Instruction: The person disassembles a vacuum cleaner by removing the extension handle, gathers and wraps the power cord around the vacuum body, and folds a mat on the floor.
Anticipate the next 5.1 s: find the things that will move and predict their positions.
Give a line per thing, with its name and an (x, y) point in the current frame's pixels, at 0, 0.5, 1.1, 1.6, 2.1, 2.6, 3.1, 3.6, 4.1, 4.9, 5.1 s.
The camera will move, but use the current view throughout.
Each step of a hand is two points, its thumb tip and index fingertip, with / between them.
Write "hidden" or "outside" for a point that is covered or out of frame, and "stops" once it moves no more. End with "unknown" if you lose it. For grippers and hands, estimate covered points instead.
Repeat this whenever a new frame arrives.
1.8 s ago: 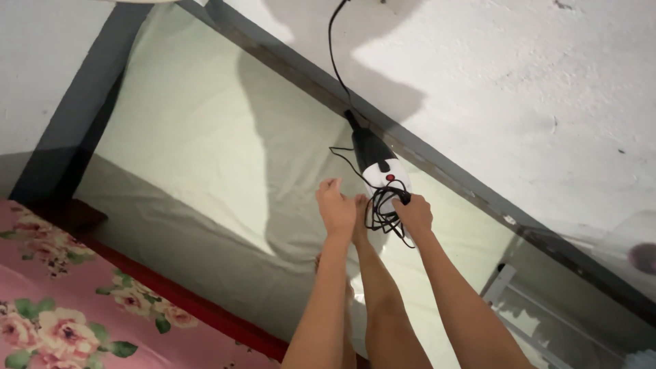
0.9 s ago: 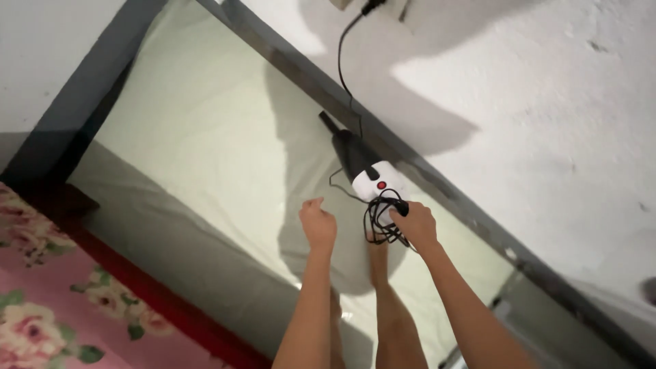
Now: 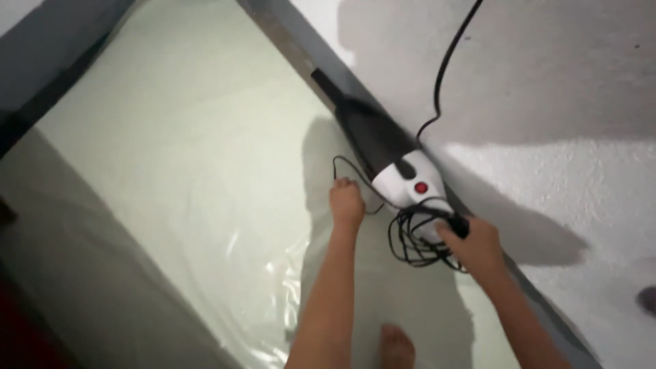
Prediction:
black and white handheld vacuum with coiled cord: (400, 172) (388, 189) (386, 183) (388, 191) (400, 184) (412, 187) (391, 172) (329, 179) (336, 154) (338, 117) (341, 99)
left hand: (353, 195)/(354, 189) (371, 190)/(369, 178) (366, 184)/(368, 173) (344, 219)/(345, 217) (315, 147)/(324, 127) (328, 130)/(324, 124) (312, 137)/(314, 120) (242, 125)/(246, 112) (318, 188)/(326, 161) (293, 185)/(294, 175) (312, 171)/(311, 161)
right hand: (435, 224)/(448, 232) (437, 249)/(450, 258) (434, 246)/(442, 258) (441, 257)/(443, 264) (455, 256)/(464, 270) (470, 262)/(476, 267) (443, 238)/(450, 248) (374, 234)/(389, 237) (377, 211)/(387, 209) (384, 175)/(399, 180) (390, 162)/(411, 170)

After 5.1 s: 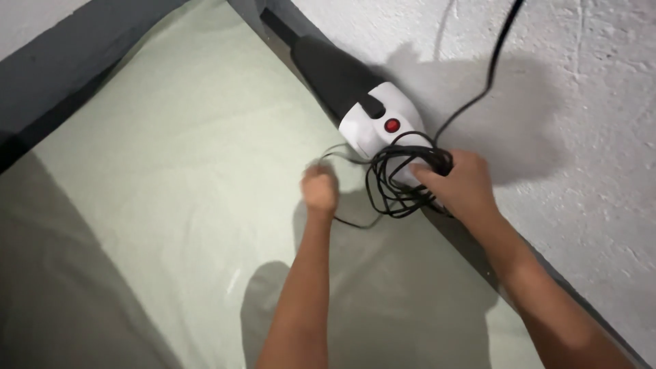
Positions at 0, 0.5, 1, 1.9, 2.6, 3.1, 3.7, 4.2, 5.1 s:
black and white handheld vacuum with coiled cord: (368, 107) (371, 104) (372, 110) (398, 123) (392, 135) (340, 171) (319, 178) (319, 181) (346, 174)
pale green floor mat with black underside: (231, 246) (231, 246) (230, 242) (234, 208) (275, 230) (301, 259) (300, 242) stops
left hand: (330, 180)/(330, 170) (367, 178)/(368, 168) (415, 187)/(417, 170) (304, 161)/(304, 163) (330, 236)/(331, 235) (293, 303)/(293, 303) (306, 295)/(299, 289) (310, 240)/(307, 227) (395, 227)/(370, 184)
right hand: (414, 169)/(434, 178) (423, 167)/(444, 177) (425, 172)/(444, 184) (441, 176)/(461, 185) (438, 185)/(452, 192) (395, 218)/(412, 221) (374, 227)/(389, 227) (373, 232)/(388, 232) (411, 228)/(421, 219)

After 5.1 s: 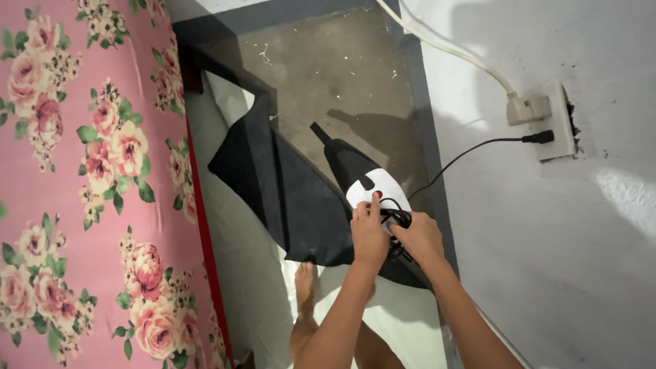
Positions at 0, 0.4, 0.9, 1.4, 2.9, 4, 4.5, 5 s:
black and white handheld vacuum with coiled cord: (366, 183) (361, 176) (330, 132) (299, 112) (271, 123) (267, 139) (264, 151) (306, 126)
left hand: (381, 225)/(377, 195) (378, 211)/(371, 184) (344, 168)/(338, 144) (312, 148)/(308, 123) (285, 158)/(281, 131) (279, 180)/(274, 160) (274, 189)/(267, 174) (291, 187)/(288, 167)
right hand: (390, 225)/(397, 224) (385, 215)/(391, 219) (347, 163)/(357, 167) (315, 140)/(326, 143) (292, 148)/(304, 149) (289, 163)/(298, 158) (287, 173)/(296, 163) (324, 154)/(336, 150)

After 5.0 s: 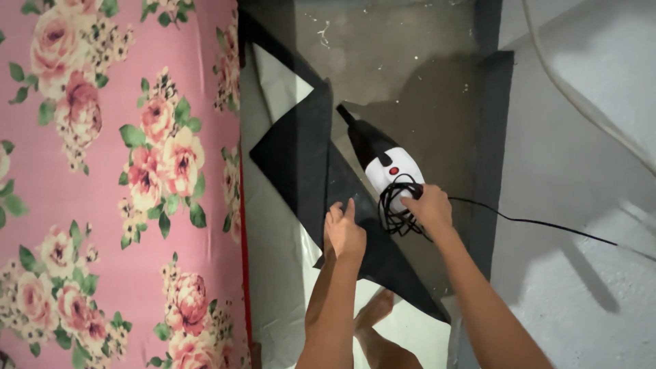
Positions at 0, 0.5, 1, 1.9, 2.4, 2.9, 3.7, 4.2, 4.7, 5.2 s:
black and white handheld vacuum with coiled cord: (384, 161) (373, 129) (348, 87) (306, 19) (347, 17) (395, 32) (482, 41) (509, 31) (513, 28) (504, 41)
left hand: (352, 224)/(353, 200) (352, 192)/(353, 165) (326, 151)/(329, 125) (318, 94)/(317, 70) (353, 88)/(344, 60) (374, 93)/(379, 67) (444, 88)/(452, 60) (454, 94)/(465, 67) (461, 91)/(476, 63) (456, 87)/(469, 61)
right hand: (402, 200)/(413, 196) (386, 168)/(396, 167) (362, 124)/(374, 124) (326, 53)/(337, 51) (364, 53)/(376, 53) (405, 70)/(414, 72) (478, 80)/(484, 86) (500, 66)/(503, 75) (500, 60)/(503, 68) (491, 74)/(491, 85)

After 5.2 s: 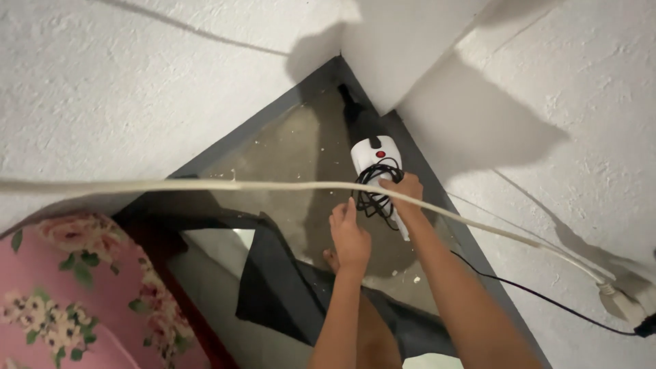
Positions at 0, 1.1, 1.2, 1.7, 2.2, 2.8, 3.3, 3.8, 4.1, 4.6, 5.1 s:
black and white handheld vacuum with coiled cord: (374, 146) (368, 133) (367, 133) (371, 142) (387, 171) (432, 236) (459, 274) (477, 307) (461, 326) (416, 316) (410, 321)
left hand: (355, 227)/(352, 199) (355, 213)/(351, 185) (353, 216)/(349, 186) (353, 220)/(350, 193) (359, 247)/(357, 219) (389, 300)/(393, 272) (430, 333)/(436, 307) outside/(465, 342) outside/(457, 357) outside/(426, 350) outside/(415, 347)
right hand: (381, 181)/(389, 183) (375, 168)/(383, 170) (375, 167)/(383, 168) (378, 176)/(385, 179) (393, 205)/(407, 202) (437, 276)/(442, 272) (462, 318)/(469, 318) (485, 354)/(494, 351) outside/(492, 363) (439, 354)/(445, 345) (436, 361)/(443, 350)

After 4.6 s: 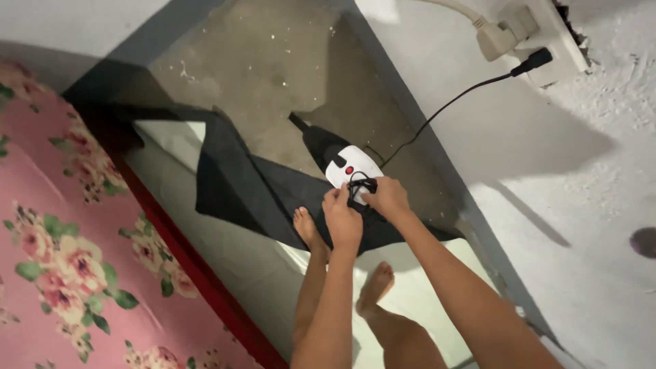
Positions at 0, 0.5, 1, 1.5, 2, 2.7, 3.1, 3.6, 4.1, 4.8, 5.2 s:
black and white handheld vacuum with coiled cord: (341, 163) (336, 170) (316, 151) (298, 122) (274, 105) (284, 139) (253, 142) (291, 171) (289, 171) (265, 159) (311, 175)
left hand: (346, 209)/(346, 186) (337, 207)/(335, 184) (309, 204)/(305, 182) (290, 186)/(285, 165) (272, 170)/(266, 146) (266, 158)/(259, 133) (271, 179)/(263, 156) (286, 201)/(277, 178) (285, 210)/(278, 190) (289, 203)/(281, 183) (309, 202)/(299, 179)
right hand: (363, 197)/(371, 192) (360, 204)/(370, 197) (336, 185)/(346, 180) (315, 157)/(329, 153) (291, 139)/(304, 134) (311, 168)/(322, 162) (283, 166)/(293, 159) (324, 198)/(334, 192) (324, 195)/(330, 185) (297, 183)/(303, 175) (344, 200)/(349, 193)

